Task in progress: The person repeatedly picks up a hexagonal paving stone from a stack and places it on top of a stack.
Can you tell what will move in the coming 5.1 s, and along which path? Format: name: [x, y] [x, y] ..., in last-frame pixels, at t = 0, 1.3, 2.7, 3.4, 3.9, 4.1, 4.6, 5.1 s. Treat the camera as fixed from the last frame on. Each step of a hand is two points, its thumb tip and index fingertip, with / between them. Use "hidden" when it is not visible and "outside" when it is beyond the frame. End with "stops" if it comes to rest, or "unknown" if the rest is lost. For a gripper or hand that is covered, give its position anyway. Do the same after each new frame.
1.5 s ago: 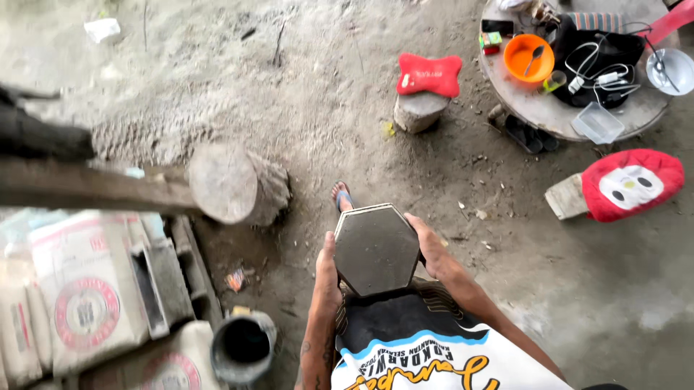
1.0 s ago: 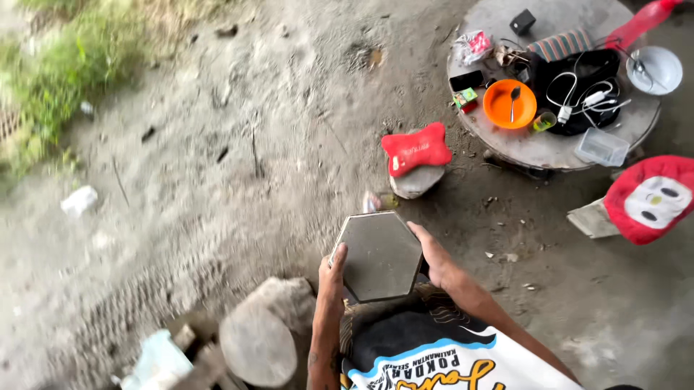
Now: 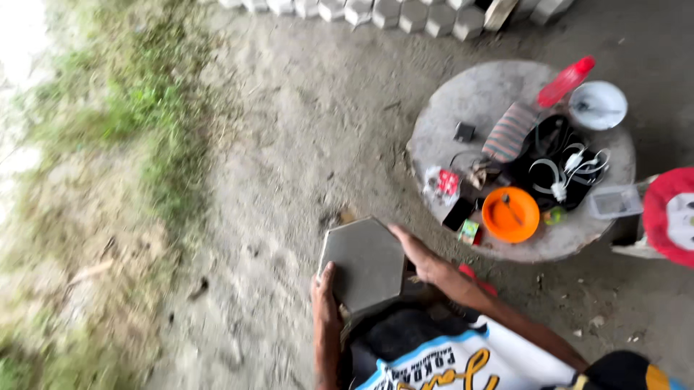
grey hexagonal paving stone: [363, 264] outside outside outside outside outside hidden hidden
left hand: [329, 266]/[333, 275] outside outside outside outside outside [372, 11]/[365, 42] [363, 72]/[372, 118]
right hand: [391, 223]/[379, 237] outside outside outside outside outside [368, 37]/[375, 65] [371, 132]/[395, 125]

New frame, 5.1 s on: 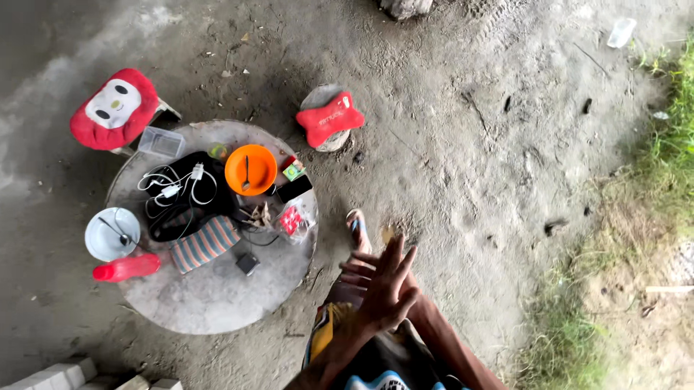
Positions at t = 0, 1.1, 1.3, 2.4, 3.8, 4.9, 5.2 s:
left hand: [418, 291]/[415, 244] outside outside outside outside outside outside
right hand: [401, 251]/[365, 254] outside outside outside outside outside outside

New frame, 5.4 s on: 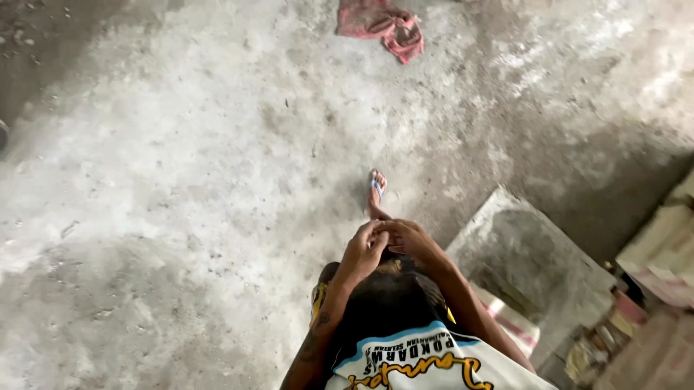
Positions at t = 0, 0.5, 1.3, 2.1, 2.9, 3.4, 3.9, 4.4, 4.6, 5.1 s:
left hand: [387, 231]/[381, 221] outside outside outside outside outside outside outside outside outside
right hand: [386, 223]/[383, 224] outside outside outside outside outside outside outside outside outside

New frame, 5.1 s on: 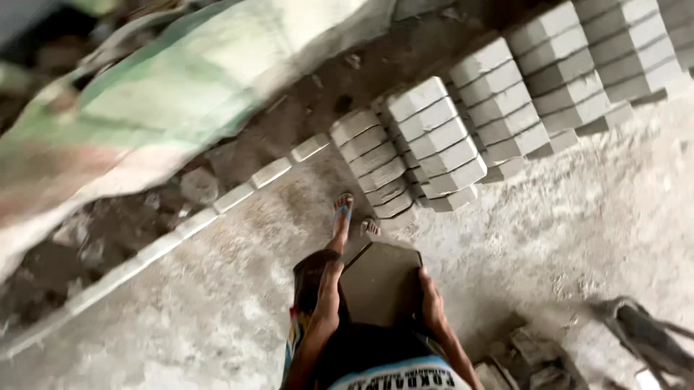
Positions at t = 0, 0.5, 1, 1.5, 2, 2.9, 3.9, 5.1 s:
dark brown-grey hexagonal paving stone: [381, 286] outside outside outside outside outside outside outside
left hand: [334, 265]/[329, 262] outside outside outside outside outside outside outside
right hand: [425, 272]/[420, 277] [396, 365]/[374, 329] outside outside outside outside outside outside

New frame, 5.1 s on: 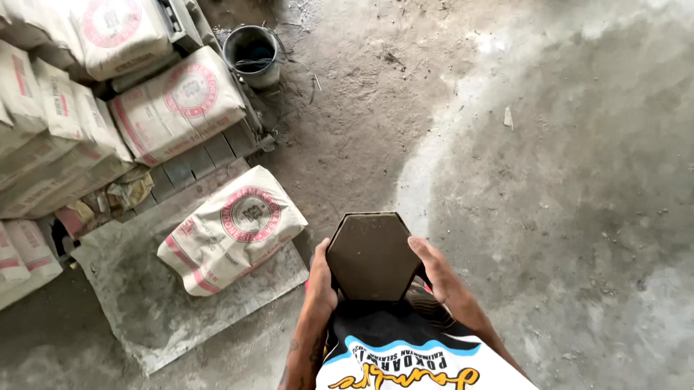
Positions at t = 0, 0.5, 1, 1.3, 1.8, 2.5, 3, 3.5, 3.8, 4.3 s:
dark brown-grey hexagonal paving stone: [372, 257] [377, 89] outside outside outside outside outside outside outside outside
left hand: [327, 239]/[342, 244] [341, 66]/[352, 80] outside outside outside outside outside outside outside outside
right hand: [410, 240]/[410, 236] [411, 72]/[414, 85] outside outside outside outside outside outside outside outside

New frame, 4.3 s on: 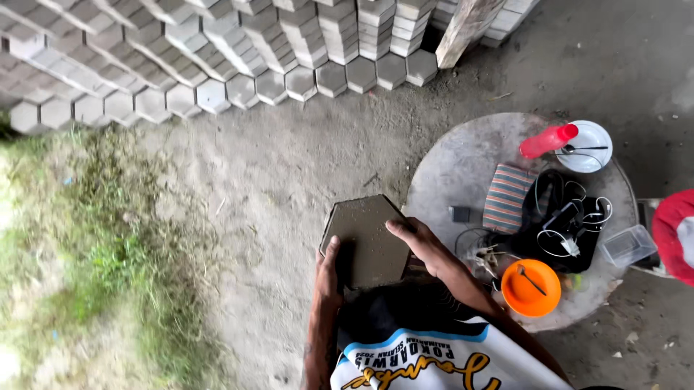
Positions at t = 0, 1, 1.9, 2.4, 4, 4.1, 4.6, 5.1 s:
dark brown-grey hexagonal paving stone: [367, 242] outside outside outside outside outside outside hidden
left hand: [333, 247]/[326, 247] outside outside outside [350, 32]/[359, 55] [347, 60]/[362, 74] [371, 244]/[362, 240] outside
right hand: [385, 218]/[393, 223] outside outside outside outside outside/[373, 10] [357, 265]/[364, 253] outside

